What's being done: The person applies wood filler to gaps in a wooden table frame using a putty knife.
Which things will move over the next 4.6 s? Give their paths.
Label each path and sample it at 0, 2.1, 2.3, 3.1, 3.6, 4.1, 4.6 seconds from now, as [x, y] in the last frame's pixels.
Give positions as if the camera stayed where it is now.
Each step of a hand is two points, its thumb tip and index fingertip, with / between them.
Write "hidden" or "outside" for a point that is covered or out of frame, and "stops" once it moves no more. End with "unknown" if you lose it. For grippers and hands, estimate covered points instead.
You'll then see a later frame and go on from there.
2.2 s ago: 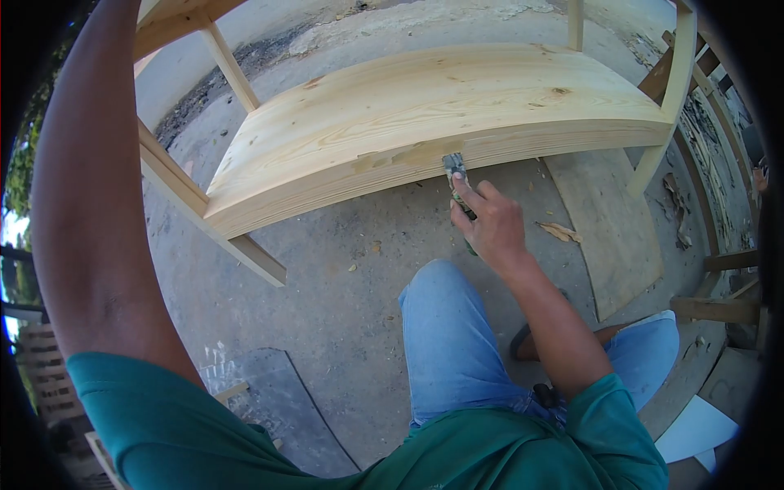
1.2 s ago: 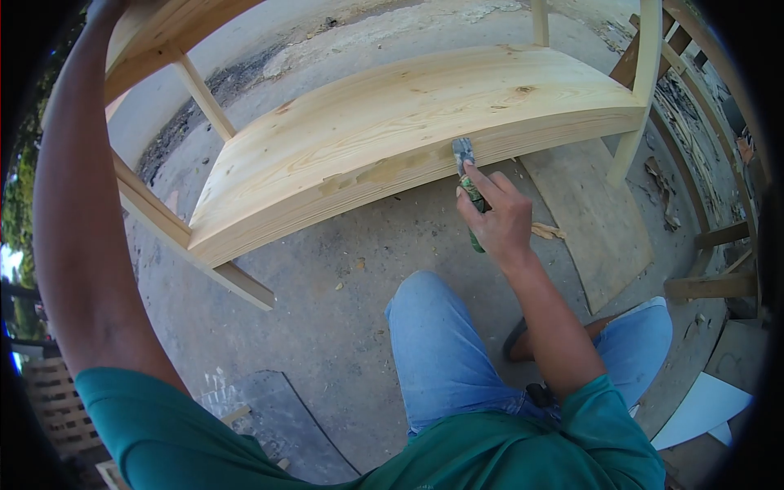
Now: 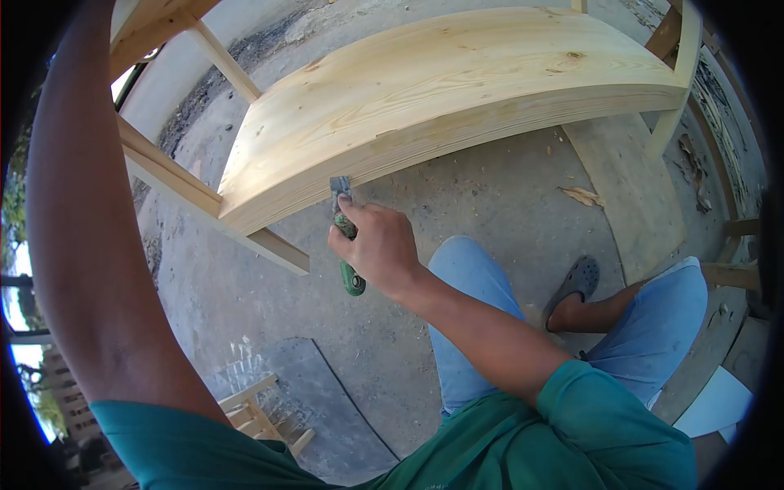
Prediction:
putty knife with green handle: hidden hidden hidden [590, 145] [552, 155] [553, 142] [583, 135]

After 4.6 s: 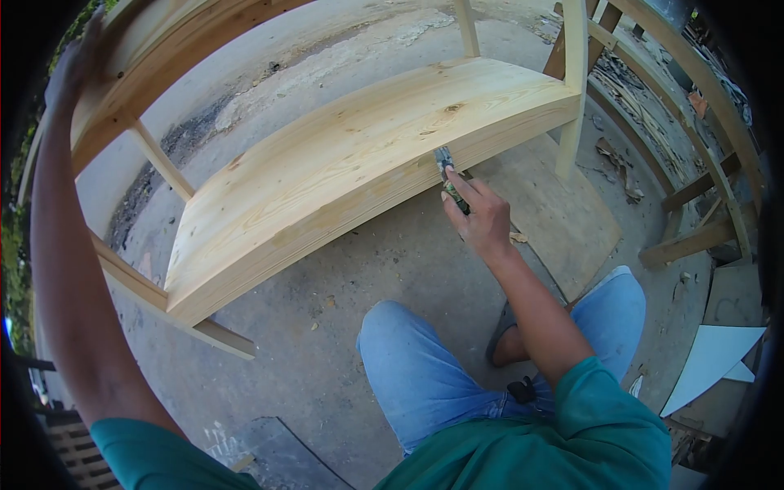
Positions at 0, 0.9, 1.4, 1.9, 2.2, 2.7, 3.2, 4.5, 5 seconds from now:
putty knife with green handle: [453, 187] [471, 192] [471, 216] [473, 215] [497, 170] [493, 178] [511, 167] [425, 219] [460, 196]
right hand: [445, 196]/[445, 167] [463, 194]/[484, 168] [465, 218]/[478, 194] [468, 214]/[471, 191] [489, 181]/[492, 153] [490, 187]/[489, 159] [503, 178]/[506, 149] [418, 210]/[427, 186] [453, 182]/[464, 162]

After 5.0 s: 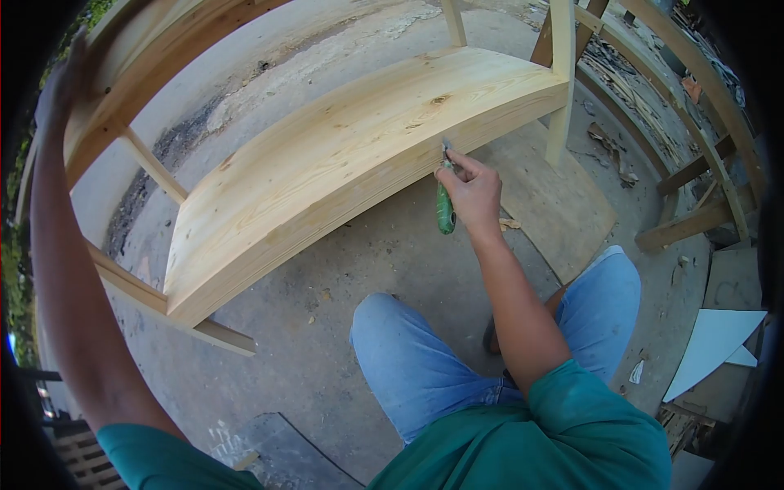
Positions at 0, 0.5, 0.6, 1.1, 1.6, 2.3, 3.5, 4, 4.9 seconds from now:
putty knife with green handle: [445, 184] [430, 186] [413, 213] [410, 254] [486, 257] [615, 31] [637, 39] [607, 80] [492, 255]
right hand: [437, 170]/[447, 150] [424, 182]/[433, 160] [411, 203]/[418, 179] [399, 258]/[398, 228] [480, 253]/[472, 230] [614, 39]/[620, 23] [633, 41]/[637, 28] [600, 80]/[601, 68] [495, 268]/[490, 267]

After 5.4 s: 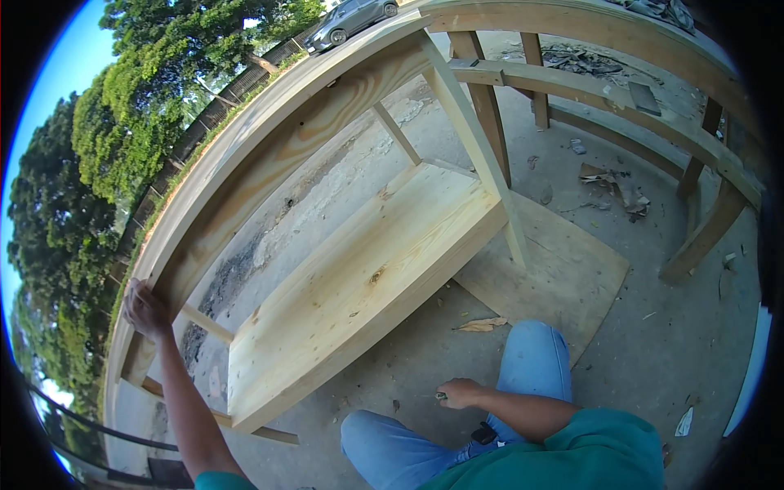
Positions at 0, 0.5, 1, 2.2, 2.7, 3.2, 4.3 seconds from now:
putty knife with green handle: [442, 396] [443, 395] [409, 295] [358, 116] [360, 112] [380, 100] outside
left hand: [139, 283]/[142, 283] [140, 282]/[143, 283] [139, 285]/[144, 284] [136, 292]/[144, 291] [136, 289]/[145, 293] [137, 293]/[146, 299] [232, 104]/[228, 132]
right hand: [441, 404]/[442, 399] [443, 404]/[444, 397] [394, 303]/[393, 296] [369, 123]/[347, 87] [372, 116]/[348, 83] [393, 100]/[375, 64] outside

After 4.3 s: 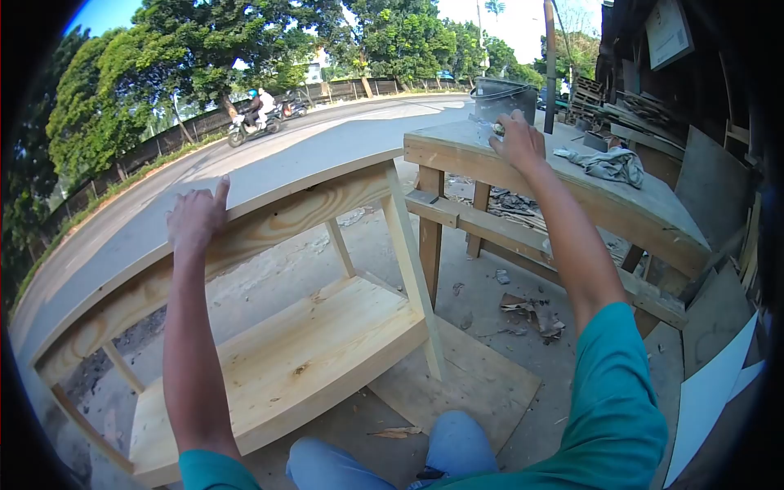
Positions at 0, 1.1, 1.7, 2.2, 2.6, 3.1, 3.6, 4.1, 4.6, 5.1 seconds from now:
putty knife with green handle: [499, 127] [530, 37] [577, 233] [563, 379] [545, 391] [527, 387] [514, 392] [511, 400] stops
gray bucket of wood filler: [500, 103] [504, 105] [670, 326] [526, 404] [510, 395] [505, 401] stops
left hand: [226, 179]/[208, 202] [230, 187]/[213, 212] [221, 182]/[205, 194] [219, 183]/[201, 189] [179, 190]/[182, 172] [204, 203]/[195, 181] [176, 187]/[167, 196] [188, 185]/[174, 195] [191, 183]/[176, 196] [197, 185]/[181, 199]
right hand: [495, 140]/[500, 123] [516, 46]/[536, 52] [690, 148]/[701, 167] [549, 384]/[554, 393] [534, 393]/[534, 402] [525, 394]/[526, 386] [513, 393]/[512, 397] [519, 394]/[519, 397] [512, 400]/[513, 403] [521, 400]/[514, 401]

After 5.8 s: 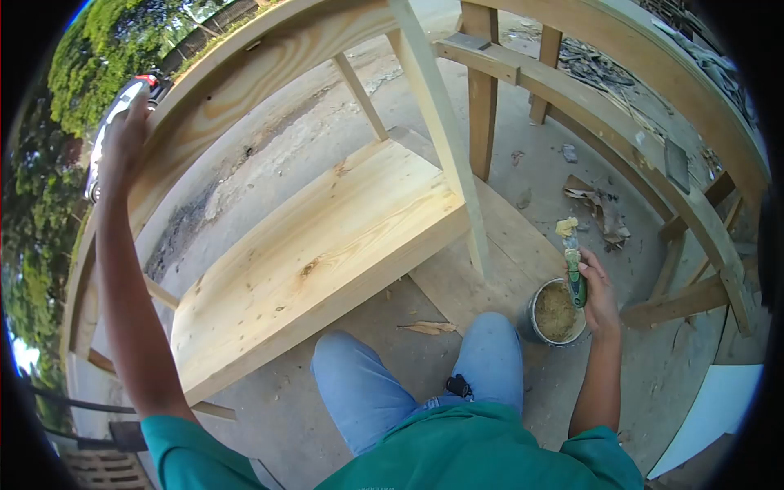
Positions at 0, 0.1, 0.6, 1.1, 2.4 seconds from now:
putty knife with green handle: [572, 261] [541, 207] [279, 65] [288, 46] [265, 81]
right hand: [580, 262]/[572, 244] [553, 215]/[541, 189] [311, 78]/[272, 57] [319, 46]/[280, 36] [270, 103]/[261, 69]

